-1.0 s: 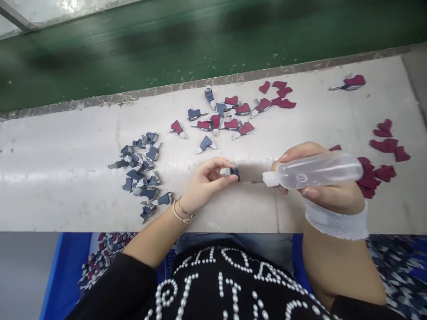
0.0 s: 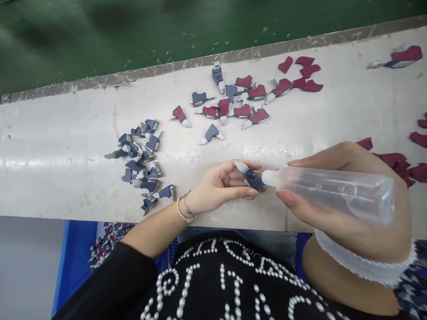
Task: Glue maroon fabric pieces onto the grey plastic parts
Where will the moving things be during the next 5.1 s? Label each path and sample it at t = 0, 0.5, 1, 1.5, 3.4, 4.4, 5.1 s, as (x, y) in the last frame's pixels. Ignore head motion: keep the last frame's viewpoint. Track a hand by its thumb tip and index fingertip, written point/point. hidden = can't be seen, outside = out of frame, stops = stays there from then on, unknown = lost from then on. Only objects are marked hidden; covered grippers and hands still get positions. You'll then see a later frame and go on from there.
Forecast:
clear glue bottle with needle tip: (330, 192) (330, 194) (324, 200) (351, 213) (363, 181) (269, 151) (264, 160)
grey plastic part: (250, 177) (251, 176) (248, 176) (245, 177) (248, 186) (236, 169) (225, 169)
left hand: (261, 194)/(262, 170) (259, 193)/(261, 172) (258, 192)/(258, 169) (253, 194)/(248, 172) (256, 209)/(248, 181) (247, 182)/(231, 170) (239, 182)/(221, 168)
right hand: (273, 190)/(296, 180) (272, 192)/(291, 181) (268, 200)/(286, 185) (284, 203)/(307, 197) (349, 188)/(336, 155) (259, 156)/(260, 147) (340, 138)/(340, 139)

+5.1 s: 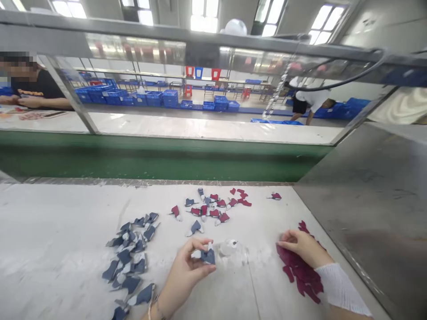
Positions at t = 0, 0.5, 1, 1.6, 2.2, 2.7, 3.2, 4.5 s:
grey plastic part: (207, 255) (203, 277) (225, 293) (226, 292) (226, 292) (226, 291) (227, 298) (238, 312)
maroon fabric piece: hidden (259, 267) (236, 303) (229, 291) (229, 290) (228, 289) (231, 298) (236, 318)
left hand: (216, 265)/(204, 256) (215, 282)/(202, 275) (232, 306)/(225, 290) (234, 302)/(227, 286) (233, 301)/(228, 284) (233, 299)/(227, 284) (236, 313)/(231, 293) outside
right hand: (275, 239)/(277, 240) (253, 269)/(255, 271) (238, 305)/(240, 303) (231, 291)/(238, 295) (231, 289)/(238, 295) (229, 287)/(235, 291) (229, 283)/(230, 293) outside/(221, 297)

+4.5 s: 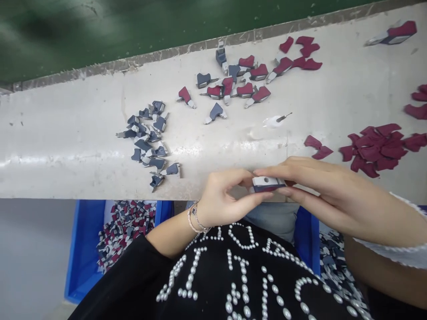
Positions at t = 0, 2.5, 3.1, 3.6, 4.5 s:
clear glue bottle with needle tip: (265, 127) (265, 127) (278, 129) (348, 137) (314, 118)
grey plastic part: (266, 183) (200, 102) stops
grey plastic part: (173, 169) hidden (172, 173) (239, 151) (241, 147)
left hand: (273, 197)/(260, 193) (199, 121)/(195, 113) (169, 174)/(179, 166) (242, 153)/(245, 139) (238, 148)/(247, 142)

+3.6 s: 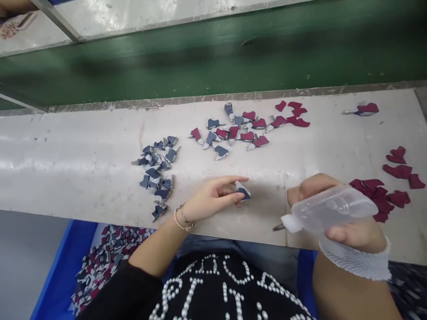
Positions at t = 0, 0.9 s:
clear glue bottle with needle tip: (330, 211) (294, 194)
right hand: (320, 227)/(302, 201) (290, 216)/(285, 190)

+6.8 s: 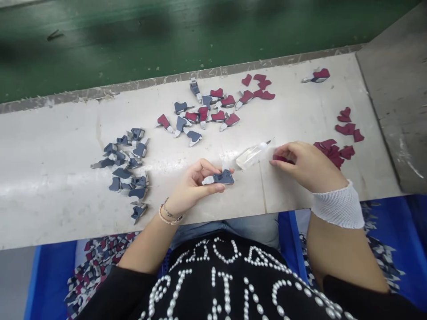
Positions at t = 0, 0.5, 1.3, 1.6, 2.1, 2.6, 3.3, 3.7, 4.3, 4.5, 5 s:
grey plastic part: (223, 178) (242, 180) (241, 178) (231, 179) (230, 181) (230, 182) (233, 187) (234, 187) (237, 193) stops
maroon fabric piece: (280, 158) (261, 165) (258, 166) (256, 184) (232, 190) (233, 184) (237, 189) (236, 190) (239, 196) stops
left hand: (227, 187)/(217, 175) (250, 191)/(240, 181) (245, 189)/(239, 179) (235, 190)/(226, 180) (232, 191)/(226, 181) (238, 193)/(230, 181) (242, 200)/(234, 187) (241, 200)/(236, 188) (243, 206)/(237, 194) stops
right hand: (272, 159)/(278, 158) (253, 169)/(250, 165) (255, 166)/(253, 166) (263, 184)/(261, 180) (235, 189)/(238, 189) (235, 185)/(240, 185) (236, 181)/(237, 188) (236, 182)/(242, 193) (241, 191)/(243, 198) (243, 194)/(242, 197) (242, 194)/(239, 194)

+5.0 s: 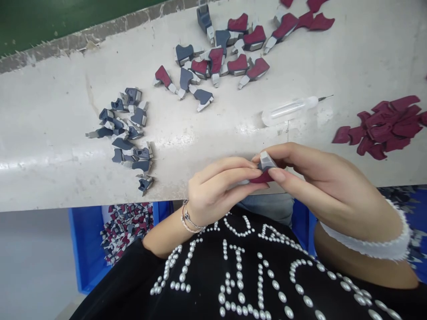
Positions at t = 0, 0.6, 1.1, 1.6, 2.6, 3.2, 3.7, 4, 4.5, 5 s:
grey plastic part: (262, 169) (269, 186) (260, 181) (250, 175) (253, 183) (256, 182) (261, 188) (258, 185) (238, 162) (203, 82)
maroon fabric piece: (262, 177) (261, 192) (253, 188) (250, 182) (255, 190) hidden hidden hidden (241, 168) (208, 80)
left hand: (263, 187)/(262, 174) (263, 198)/(265, 184) (255, 194)/(256, 181) (254, 195)/(247, 177) (261, 198)/(241, 194) (256, 195)/(241, 192) (264, 204)/(245, 202) (268, 209)/(244, 197) (250, 175)/(231, 174) (214, 83)/(203, 87)
right hand: (266, 171)/(260, 171) (269, 200)/(263, 185) (261, 191)/(254, 184) (255, 183)/(248, 175) (264, 187)/(231, 171) (257, 192)/(241, 178) (258, 197)/(250, 191) (258, 195)/(245, 181) (257, 173)/(242, 152) (270, 111)/(262, 110)

